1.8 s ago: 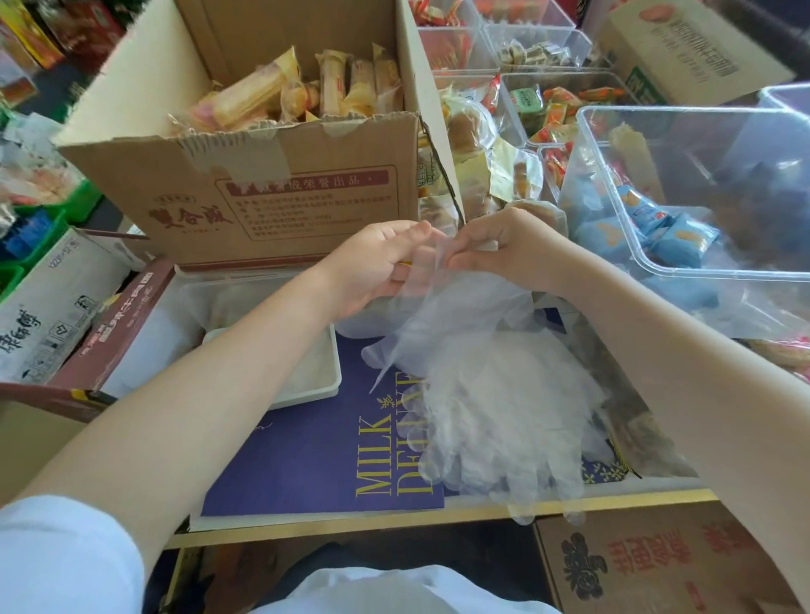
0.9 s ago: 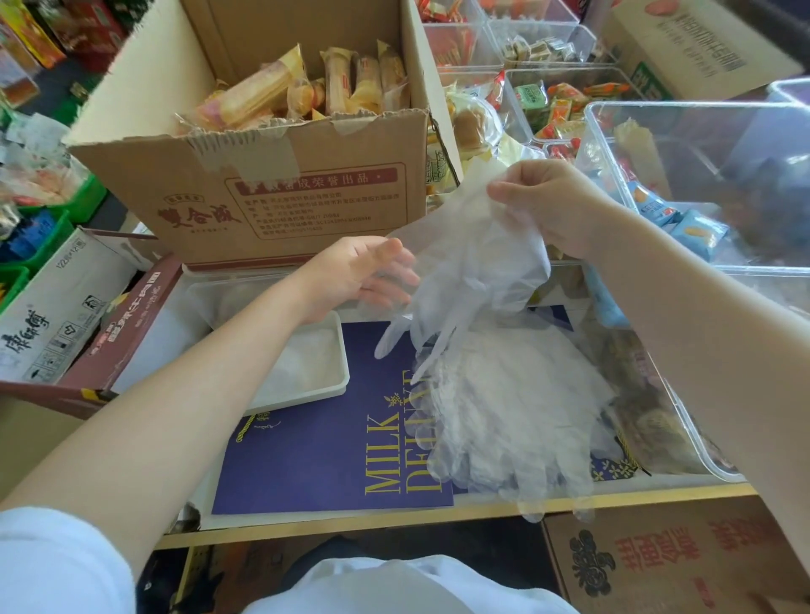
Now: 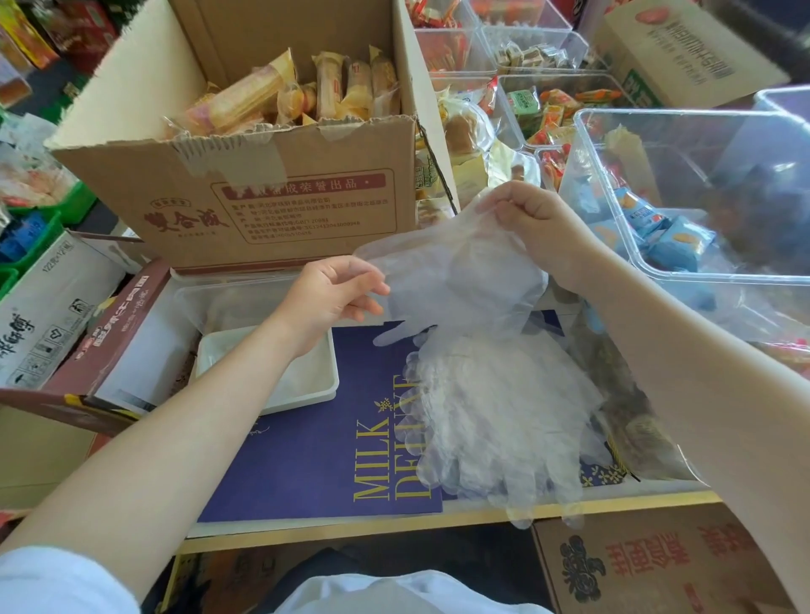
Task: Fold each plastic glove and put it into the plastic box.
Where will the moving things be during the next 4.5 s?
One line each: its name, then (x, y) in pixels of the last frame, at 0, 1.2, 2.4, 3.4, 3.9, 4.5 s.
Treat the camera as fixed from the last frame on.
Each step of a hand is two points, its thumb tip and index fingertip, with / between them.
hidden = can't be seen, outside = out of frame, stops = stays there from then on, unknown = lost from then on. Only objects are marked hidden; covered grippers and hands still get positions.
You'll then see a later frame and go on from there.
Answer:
bunch of clear plastic gloves: (443, 279) (411, 334) (392, 276) (375, 371) (385, 361) (432, 357)
clear plastic glove: (468, 272) (448, 335) (434, 344) (396, 371) hidden hidden
left hand: (382, 275)/(381, 280) (420, 274)/(422, 288) (346, 243)/(356, 254) (410, 303)/(397, 319) (387, 328)/(388, 341) (382, 351)/(374, 365)
right hand: (498, 207)/(477, 211) (447, 273)/(445, 290) (460, 253)/(455, 255) (396, 309)/(405, 299) (450, 288)/(435, 289) (460, 300)/(465, 308)

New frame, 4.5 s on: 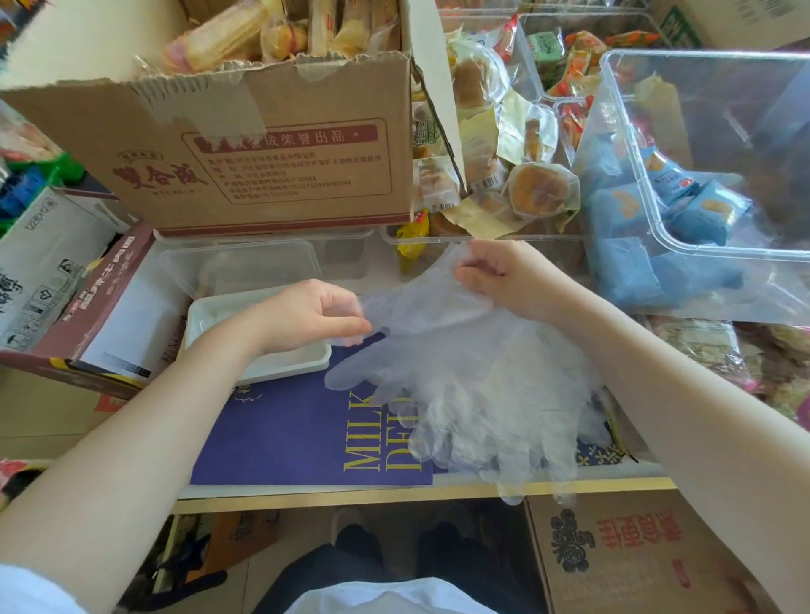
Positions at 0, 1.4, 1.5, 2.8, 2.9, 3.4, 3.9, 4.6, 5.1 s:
bunch of clear plastic gloves: (424, 332) (399, 373) (401, 374) (397, 367) (387, 362) (347, 301) (382, 278) (370, 322) (360, 348)
clear plastic glove: hidden hidden hidden (500, 369) (504, 364) (458, 303) (436, 303) hidden hidden
left hand: (371, 324)/(362, 339) (383, 317)/(386, 328) (391, 322)/(393, 334) (425, 326)/(416, 334) (410, 313)/(403, 322) (338, 234)/(349, 242) (362, 243)/(381, 241) (380, 286)/(397, 287) (379, 305)/(389, 313)
right hand: (457, 271)/(462, 280) (516, 351)/(509, 351) (515, 353)/(510, 349) (523, 298)/(533, 311) (531, 290)/(537, 306) (509, 299)/(500, 327) (444, 282)/(414, 322) (397, 279)/(429, 290) (417, 299)/(430, 311)

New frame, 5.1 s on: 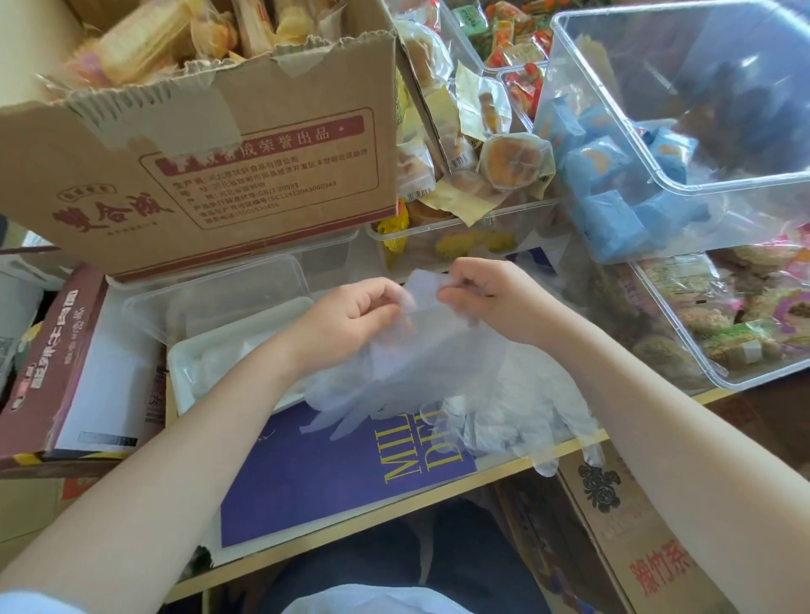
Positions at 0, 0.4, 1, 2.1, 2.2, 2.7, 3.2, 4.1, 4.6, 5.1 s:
bunch of clear plastic gloves: (392, 354) (439, 381) (445, 390) (436, 400) (440, 396) (430, 402) (444, 396) (431, 319) (385, 350) (420, 298)
clear plastic glove: hidden hidden hidden hidden hidden hidden hidden (510, 289) (494, 295) (532, 321)
left hand: (401, 306)/(415, 312) (374, 366)/(383, 358) (408, 331)/(418, 348) (407, 325)/(410, 333) (407, 323)/(408, 336) (426, 318)/(430, 323) (448, 325)/(453, 328) (473, 268)/(470, 279) (408, 269)/(408, 273) (411, 225)/(425, 248)
right hand: (437, 292)/(457, 300) (444, 305)/(464, 316) (488, 320)/(467, 348) (471, 360)/(470, 351) (475, 358)/(475, 354) (549, 309)/(554, 295) (538, 302)/(556, 285) (521, 215)/(514, 232) (554, 188)/(558, 187) (551, 243)/(506, 188)

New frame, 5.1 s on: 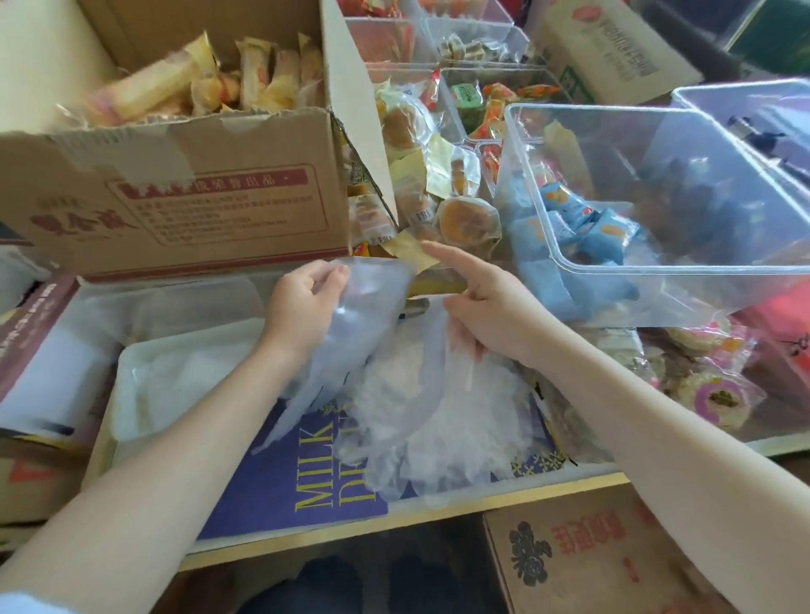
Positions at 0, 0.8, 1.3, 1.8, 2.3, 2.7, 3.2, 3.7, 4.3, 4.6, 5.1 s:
bunch of clear plastic gloves: (339, 332) (413, 422) (431, 392) (438, 392) (418, 425) (389, 442) (398, 426) (383, 442) (366, 434) (364, 436) (379, 420)
clear plastic glove: (428, 367) (457, 391) hidden hidden hidden hidden hidden hidden hidden hidden hidden
left hand: (339, 266)/(350, 287) (434, 348)/(440, 349) (420, 352)/(424, 355) (387, 367)/(398, 367) (352, 378)/(353, 375) (330, 399)/(331, 391) (366, 441)/(349, 404) (370, 383)/(361, 354) (340, 376)/(340, 382) (341, 380)/(348, 382) (382, 357)/(389, 352)
right hand: (452, 298)/(417, 245) (467, 315)/(478, 281) (443, 347)/(472, 351) (440, 366)/(452, 360) (428, 368)/(440, 364) (409, 376)/(412, 377) (404, 353)/(403, 355) (382, 371)/(388, 379) (437, 366)/(440, 355) (450, 354)/(457, 341) (440, 332)/(454, 331)

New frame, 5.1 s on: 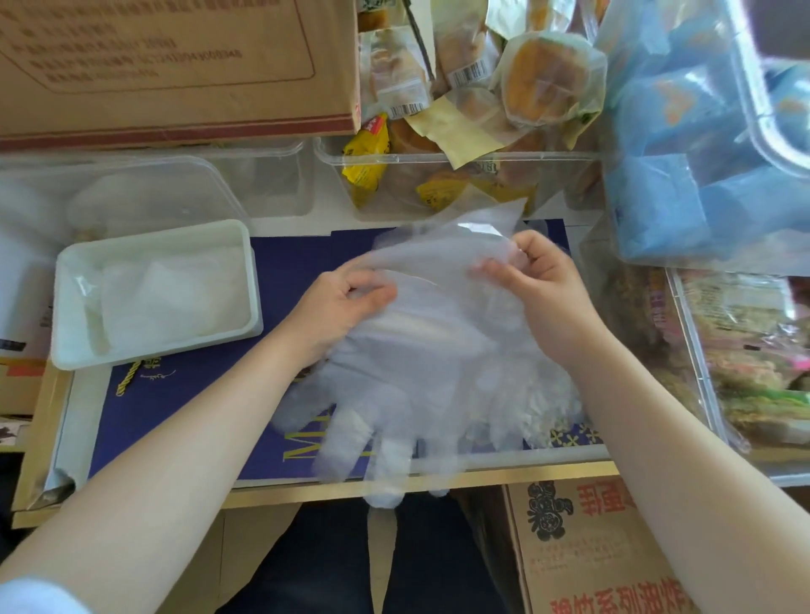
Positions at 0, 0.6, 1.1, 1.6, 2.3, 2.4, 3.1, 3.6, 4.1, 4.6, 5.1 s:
bunch of clear plastic gloves: (386, 373) (344, 362) (299, 291) (311, 252) (384, 328) (389, 323) (382, 318) (374, 346) (334, 369) (295, 430) (305, 429)
clear plastic glove: (456, 279) (427, 276) (509, 256) (483, 258) (401, 332) (400, 326) hidden hidden hidden hidden hidden
left hand: (396, 289)/(405, 284) (345, 279)/(342, 289) (271, 209)/(279, 214) (261, 163)/(261, 193) (367, 198)/(392, 202) (369, 205)/(397, 204) (359, 271)/(375, 266) (312, 355)/(326, 337) (276, 273)/(284, 276) (283, 332)/(280, 345) (306, 336)/(316, 336)
right hand: (482, 262)/(503, 263) (503, 255)/(508, 264) (549, 187)/(537, 195) (604, 183)/(570, 181) (468, 235)/(470, 257) (455, 227)/(467, 256) (437, 279)/(469, 243) (432, 298)/(429, 299) (367, 370)/(372, 352) (400, 334)/(422, 294) (415, 313)/(406, 311)

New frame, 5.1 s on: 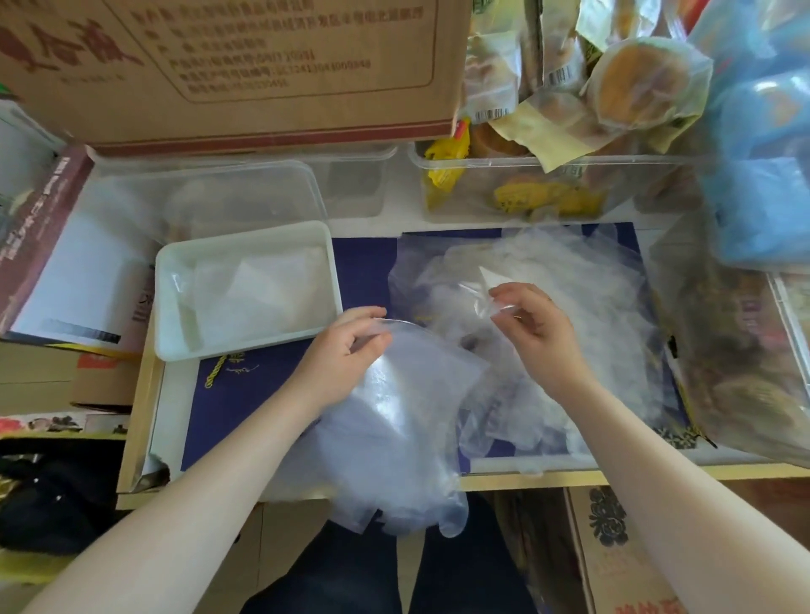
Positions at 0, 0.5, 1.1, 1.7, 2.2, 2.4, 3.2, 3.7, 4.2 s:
bunch of clear plastic gloves: (392, 424) (421, 408) (394, 378) (432, 356) (416, 348) (433, 336) (476, 335) (447, 363) (436, 405)
clear plastic glove: (487, 317) (501, 307) (529, 290) (449, 340) hidden hidden hidden hidden hidden
left hand: (390, 335)/(401, 335) (430, 317)/(446, 317) (383, 278)/(376, 298) (418, 267)/(442, 268) (413, 275)/(435, 267) (405, 275)/(438, 270) (417, 305)/(433, 305) (393, 287)/(397, 310) (409, 312)/(417, 328)
right hand: (494, 314)/(488, 311) (590, 316)/(574, 296) (573, 262)/(581, 283) (419, 301)/(433, 340) (440, 306)/(428, 315) (484, 264)/(508, 245) (511, 303)/(511, 291) (506, 407)/(509, 395) (546, 315)/(559, 298)

